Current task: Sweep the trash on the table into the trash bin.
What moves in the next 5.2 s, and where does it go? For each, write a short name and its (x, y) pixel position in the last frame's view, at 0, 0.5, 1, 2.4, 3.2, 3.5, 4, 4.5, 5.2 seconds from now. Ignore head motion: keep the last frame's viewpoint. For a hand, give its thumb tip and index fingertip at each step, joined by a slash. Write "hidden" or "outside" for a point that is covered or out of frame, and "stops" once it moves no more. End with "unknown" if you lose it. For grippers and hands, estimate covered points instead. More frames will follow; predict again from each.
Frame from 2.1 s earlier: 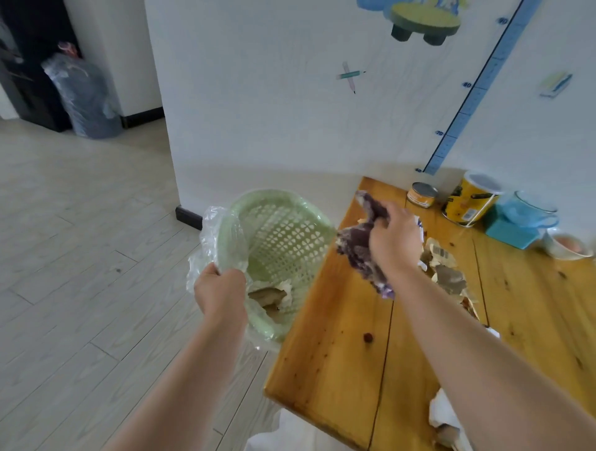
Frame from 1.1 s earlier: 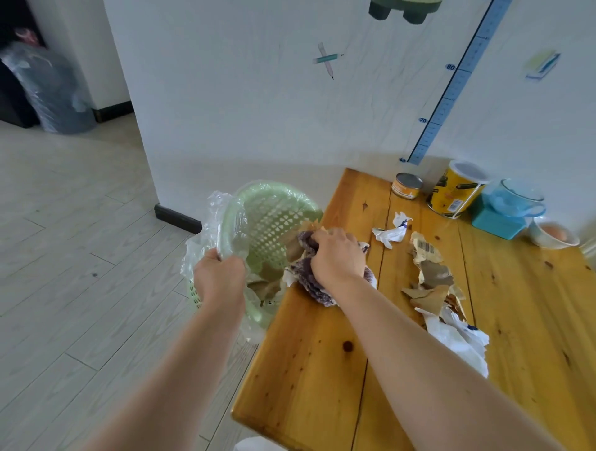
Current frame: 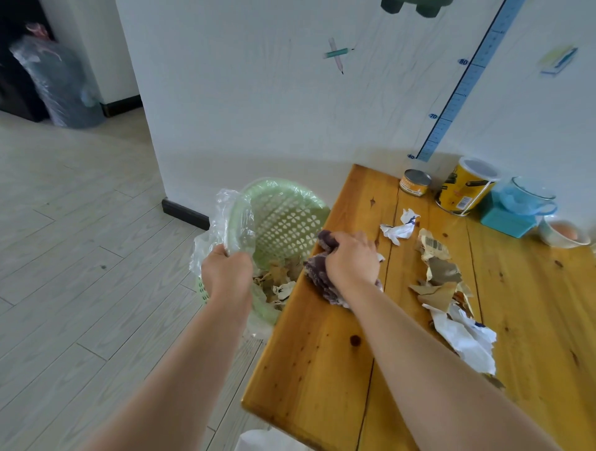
green mesh trash bin with plastic liner: (268, 249) (274, 243) (277, 243) (276, 248) (274, 253) (273, 252) (267, 255) (258, 275) (253, 283)
purple and white checkered cloth: (326, 272) (382, 225) (416, 241) (370, 215) (363, 257) (338, 252) (311, 236) (445, 291) (361, 269)
torn brown cardboard pieces: (439, 260) (439, 260) (439, 260) (439, 260) (330, 254) (307, 254) (269, 291) (269, 291) hidden
torn white paper with brown scraps: (463, 333) (463, 333) (463, 333) (463, 333) (463, 333) (463, 333) (463, 333) (463, 333) (339, 330)
left hand: (242, 269)/(244, 253) (244, 266)/(246, 250) (251, 263)/(250, 248) (248, 268)/(251, 254) (247, 275)/(248, 258) (249, 274)/(248, 258) (240, 275)/(243, 262) (222, 292)/(223, 276) (221, 304)/(222, 285)
right hand: (343, 250)/(333, 230) (406, 194)/(398, 181) (425, 231)/(418, 219) (379, 186)/(360, 172) (371, 237)/(351, 222) (342, 229)/(322, 217) (324, 208)/(310, 192) (459, 257)/(443, 237) (375, 254)/(361, 236)

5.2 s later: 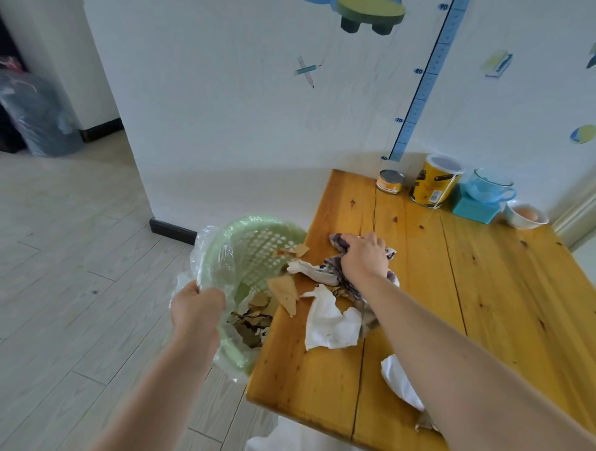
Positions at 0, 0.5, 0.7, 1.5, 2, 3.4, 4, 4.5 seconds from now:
green mesh trash bin with plastic liner: (247, 286) (248, 283) (246, 284) (240, 296) (239, 299) (242, 347) (241, 339) (229, 340)
purple and white checkered cloth: (346, 265) (324, 260) (309, 262) (348, 294) (288, 299) (444, 377) (331, 338) (245, 345)
torn white paper with brown scraps: (328, 318) (297, 311) (281, 315) (249, 328) (249, 328) hidden hidden hidden
crumpled white and brown wrapper: (400, 383) (400, 383) (400, 383) (400, 383) (400, 383) (392, 358) (291, 324) hidden
left hand: (218, 309)/(218, 291) (222, 305)/(221, 287) (222, 306)/(220, 289) (206, 319)/(208, 300) (207, 320)/(206, 302) (216, 359)/(215, 343) (209, 354)/(207, 330) (198, 354)/(199, 334)
right hand: (358, 250)/(344, 235) (332, 247)/(319, 236) (316, 248)/(306, 231) (352, 266)/(337, 256) (304, 276)/(293, 261) (471, 357)/(454, 330) (345, 312)/(332, 293) (261, 306)/(252, 289)

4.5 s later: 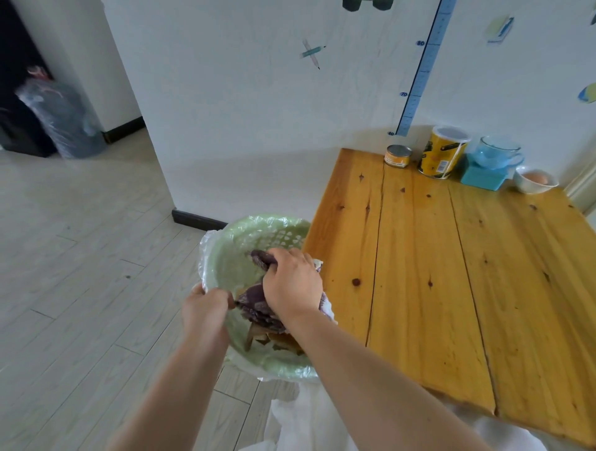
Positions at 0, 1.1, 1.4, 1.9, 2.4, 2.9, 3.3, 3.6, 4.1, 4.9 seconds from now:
green mesh trash bin with plastic liner: (253, 293) (260, 292) (260, 288) (265, 270) (276, 230) (281, 223) (277, 231) (268, 248) (255, 293) (225, 299)
purple and white checkered cloth: (267, 298) (275, 308) (398, 281) (453, 269) (418, 220) (373, 183) (352, 206) (358, 254) (339, 314) (237, 265)
left hand: (227, 304)/(227, 287) (230, 305)/(228, 285) (234, 303)/(232, 288) (250, 292)/(246, 275) (258, 249)/(252, 239) (258, 241)/(256, 228) (257, 248)/(254, 233) (245, 270)/(242, 252) (223, 311)/(221, 289) (193, 321)/(187, 303)
right hand: (279, 263)/(271, 251) (282, 269)/(272, 257) (411, 244)/(404, 234) (448, 245)/(462, 236) (415, 198)/(420, 194) (364, 168)/(360, 161) (334, 197)/(319, 189) (336, 249)/(316, 236) (313, 296)/(295, 276) (231, 228)/(219, 224)

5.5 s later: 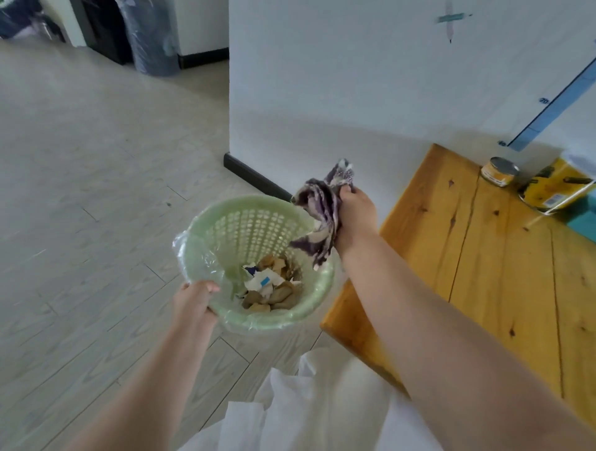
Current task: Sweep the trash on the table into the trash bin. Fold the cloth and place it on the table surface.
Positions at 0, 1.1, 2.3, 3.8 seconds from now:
green mesh trash bin with plastic liner: (256, 263) (273, 267) stops
purple and white checkered cloth: (321, 212) (334, 222) outside (544, 284)
left hand: (221, 290)/(211, 280) (243, 305)/(218, 326) outside (561, 275)/(552, 255)
right hand: (342, 192)/(330, 188) (348, 186)/(340, 180) outside (556, 278)/(557, 259)

